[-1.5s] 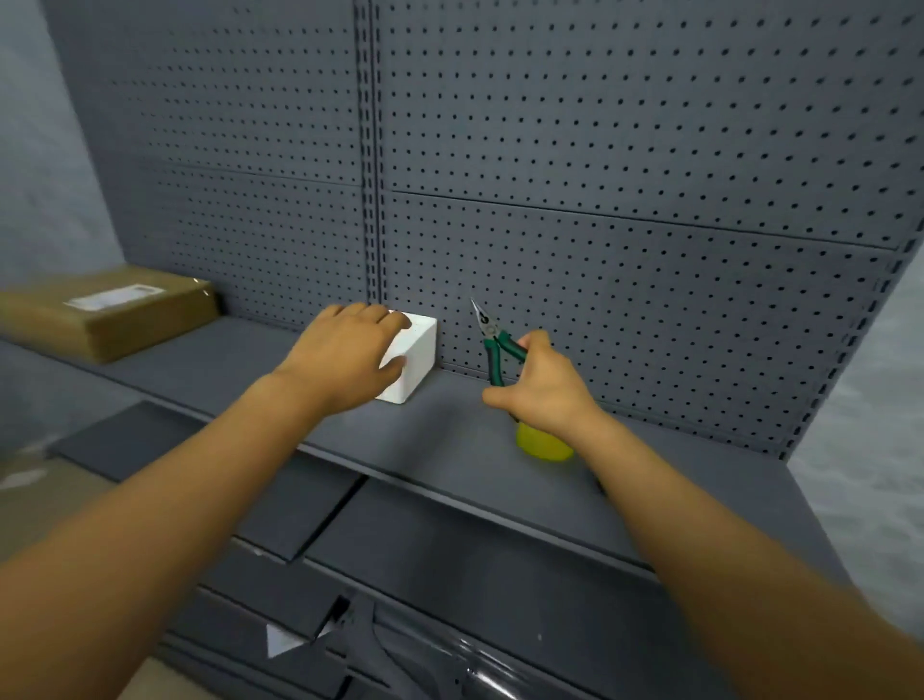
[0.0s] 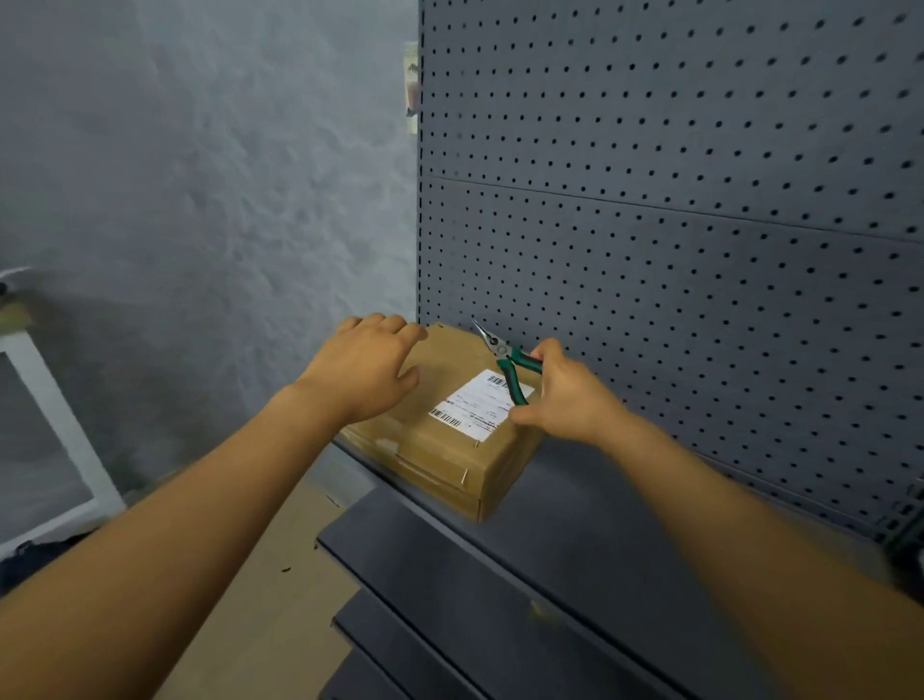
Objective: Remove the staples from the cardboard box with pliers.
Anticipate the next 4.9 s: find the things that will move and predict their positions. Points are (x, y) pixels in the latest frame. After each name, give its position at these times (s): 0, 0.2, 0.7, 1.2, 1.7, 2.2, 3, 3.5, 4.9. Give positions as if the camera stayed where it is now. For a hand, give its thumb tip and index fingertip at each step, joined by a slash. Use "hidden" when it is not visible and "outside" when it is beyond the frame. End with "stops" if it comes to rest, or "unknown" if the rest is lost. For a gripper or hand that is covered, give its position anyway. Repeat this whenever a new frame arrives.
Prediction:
green-handled needle-nose pliers: (507, 359) (506, 373) (539, 411) (546, 417) (585, 418) (568, 418) (566, 435) (568, 428) (566, 426)
cardboard box with white label: (440, 423) (440, 423) (440, 423) (443, 412) (431, 425) (431, 429) (424, 435) stops
left hand: (421, 363)/(425, 327) (434, 355)/(444, 325) (461, 379)/(471, 365) (460, 401)/(470, 379) (453, 394)/(442, 392) (482, 411)/(496, 381) (491, 412)/(505, 380) (493, 411)/(506, 380) (499, 411)/(513, 381)
right hand: (506, 414)/(529, 365) (502, 423)/(527, 381) (528, 466)/(567, 418) (523, 485)/(569, 424) (557, 450)/(585, 450) (544, 433)/(567, 446) (550, 467)/(582, 455) (556, 466)/(588, 451) (567, 455)/(590, 444)

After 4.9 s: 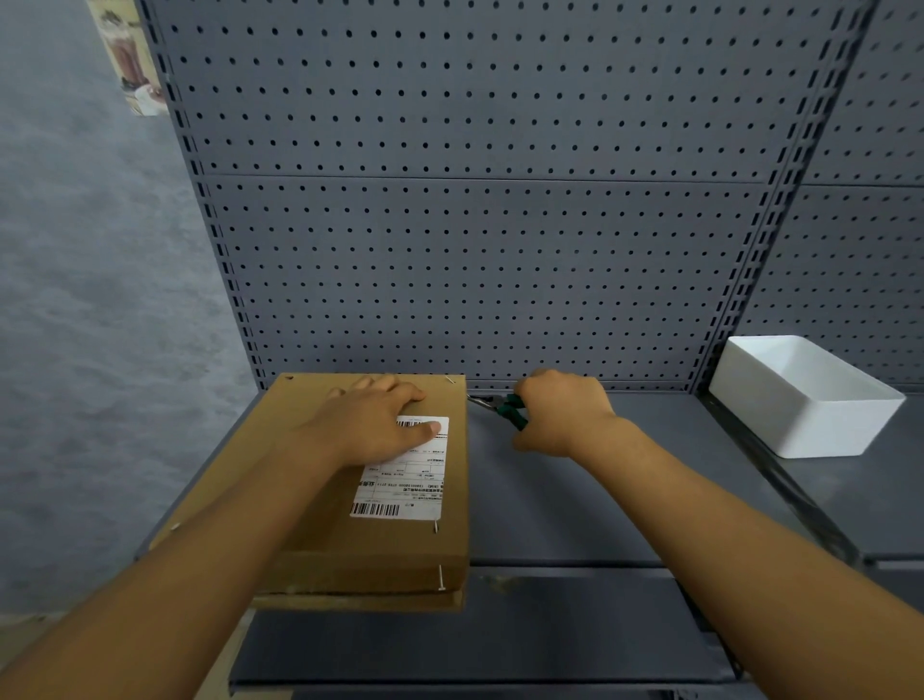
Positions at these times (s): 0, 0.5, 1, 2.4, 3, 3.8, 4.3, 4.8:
green-handled needle-nose pliers: (504, 407) (506, 415) (506, 417) (537, 422) (573, 389) (874, 386) (903, 392) (793, 378)
cardboard box with white label: (339, 485) (340, 484) (338, 483) (349, 482) (357, 462) stops
thin metal staple: hidden hidden hidden (492, 389) (526, 341) (818, 340) hidden hidden
left hand: (439, 422)/(427, 385) (439, 421)/(426, 384) (438, 421)/(426, 384) (438, 420)/(425, 383) (480, 381)/(480, 352) (770, 382)/(757, 352) (796, 390)/(782, 361) (704, 379)/(687, 349)
right hand: (519, 433)/(529, 413) (523, 448)/(529, 409) (524, 446)/(530, 423) (551, 455)/(559, 420) (576, 422)/(595, 383) (894, 424)/(898, 396) (914, 429)/outside (804, 411)/(813, 386)

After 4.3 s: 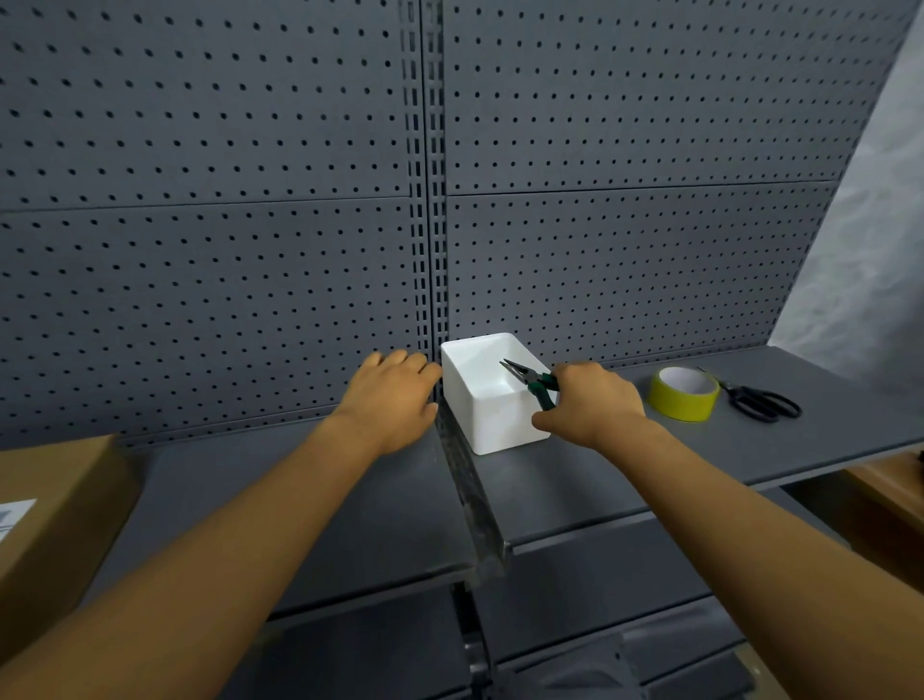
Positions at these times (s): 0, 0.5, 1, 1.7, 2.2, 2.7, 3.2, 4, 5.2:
green-handled needle-nose pliers: (534, 380) (438, 382) (263, 415) (41, 513) (60, 495) outside (35, 494) (17, 519) outside
cardboard box with white label: (51, 534) (51, 534) (51, 534) (2, 573) (29, 558) (27, 575) (12, 572) (27, 569) (15, 597)
left hand: (440, 394)/(440, 365) (340, 400)/(335, 369) (104, 436)/(110, 396) outside outside outside outside outside outside
right hand: (539, 413)/(555, 392) (444, 414)/(462, 387) (256, 454)/(293, 408) (21, 565)/(85, 511) (35, 550)/(100, 502) outside/(45, 486) (18, 545)/(75, 516) outside/(57, 522) outside/(40, 511)

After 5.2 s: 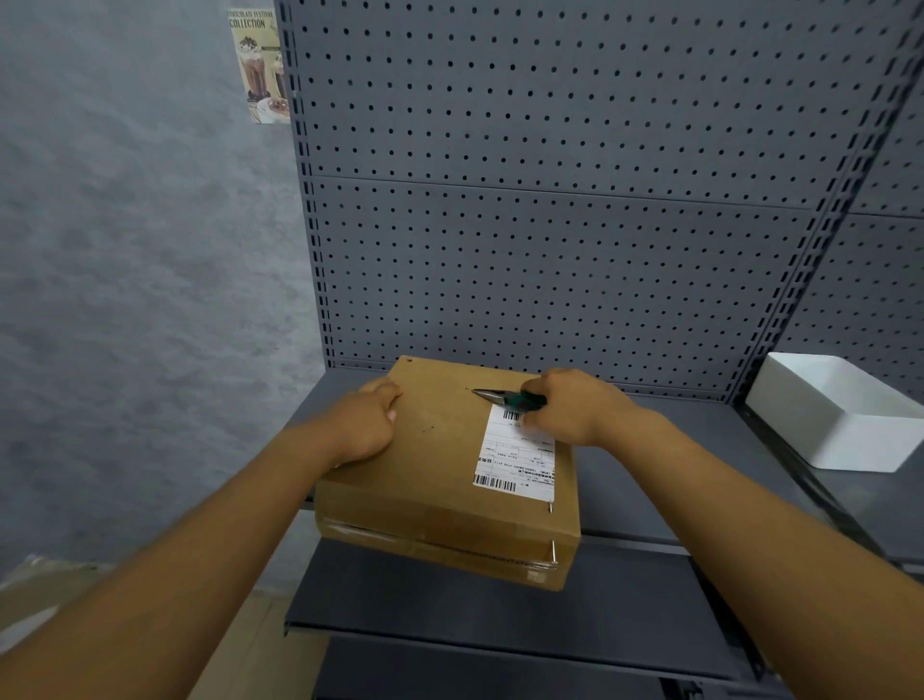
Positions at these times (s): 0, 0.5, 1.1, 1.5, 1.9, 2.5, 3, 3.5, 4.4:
green-handled needle-nose pliers: (513, 400) (511, 400) (513, 394) (518, 388) (603, 374) (893, 386) outside (914, 408) (589, 421)
left hand: (394, 408)/(399, 380) (392, 410)/(412, 383) (393, 410)/(413, 383) (395, 407)/(414, 385) (496, 362)/(513, 340) (776, 383)/(771, 360) (853, 404)/(844, 380) (803, 395)/(792, 371) (427, 405)/(427, 379)
right hand: (523, 415)/(527, 409) (522, 410)/(526, 402) (526, 409)/(526, 395) (530, 404)/(530, 393) (608, 388)/(615, 379) (909, 400)/(904, 387) outside outside (586, 436)/(601, 439)

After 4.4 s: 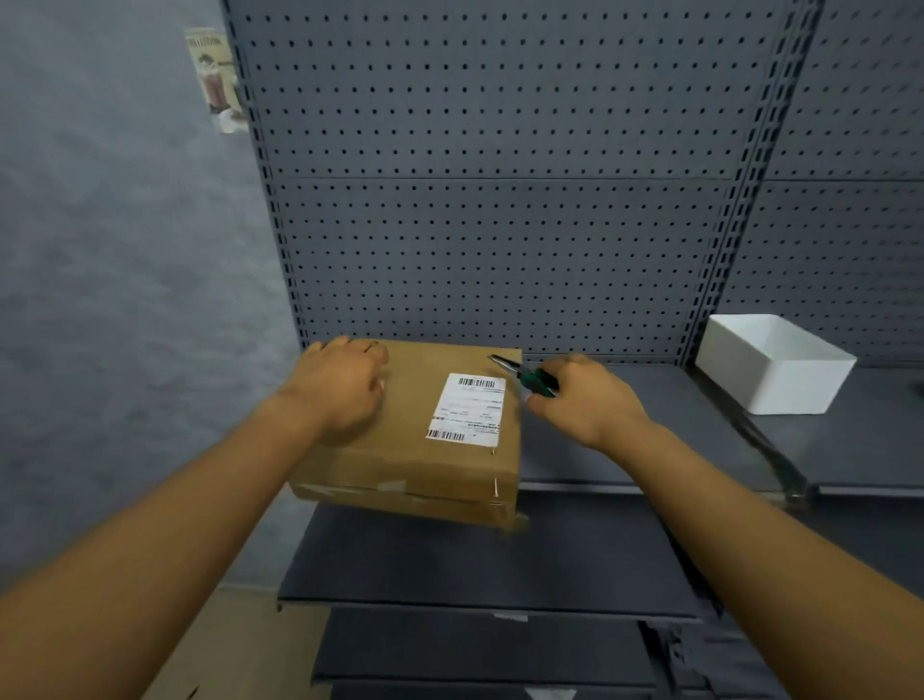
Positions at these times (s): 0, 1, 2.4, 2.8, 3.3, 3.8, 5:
green-handled needle-nose pliers: (527, 375) (434, 405) (452, 367) (525, 357) (714, 343) (846, 348) (717, 336)
left hand: (383, 373)/(384, 352) (377, 412)/(366, 381) (373, 378)/(370, 364) (422, 363)/(420, 348) (612, 336)/(603, 321) (737, 344)/(723, 329) (638, 334)/(620, 319)
right hand: (523, 388)/(540, 391) (432, 416)/(444, 390) (456, 378)/(459, 347) (526, 367)/(535, 344) (722, 353)/(722, 341) (865, 360)/(861, 358) (721, 350)/(731, 357)

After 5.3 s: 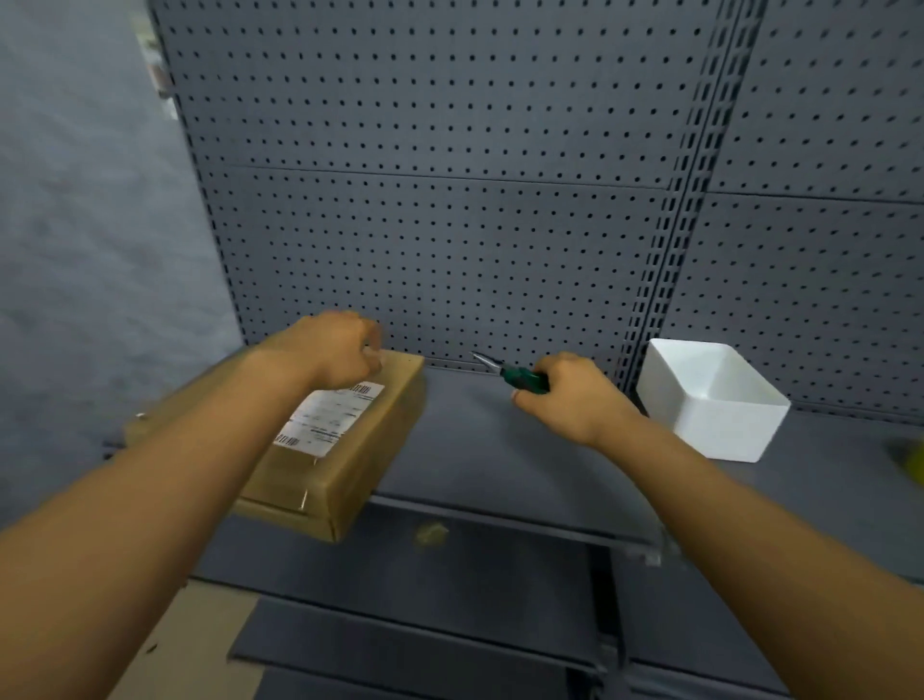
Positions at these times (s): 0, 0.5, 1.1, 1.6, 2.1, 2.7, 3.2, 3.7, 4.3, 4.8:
green-handled needle-nose pliers: (513, 374) (415, 381) (389, 378) (426, 354) (462, 363) (449, 389) (443, 379) (430, 375) (432, 371) (455, 378)
cardboard box with white label: (296, 440) (307, 425) (308, 423) (343, 429) (328, 430) stops
left hand: (379, 359)/(379, 352) (348, 413)/(371, 379) (277, 379)/(271, 356) (289, 398)/(253, 400) (349, 431)/(371, 388) (354, 425)/(371, 388) (323, 368)/(307, 339) (317, 365)/(283, 347) (359, 383)/(359, 348) (370, 403)/(379, 362)
right hand: (513, 389)/(538, 394) (409, 396)/(434, 409) (382, 401)/(406, 397) (415, 368)/(441, 375) (449, 374)/(475, 386) (437, 393)/(457, 411) (430, 386)/(452, 401) (414, 382)/(433, 395) (419, 380)/(442, 391) (452, 392)/(474, 386)

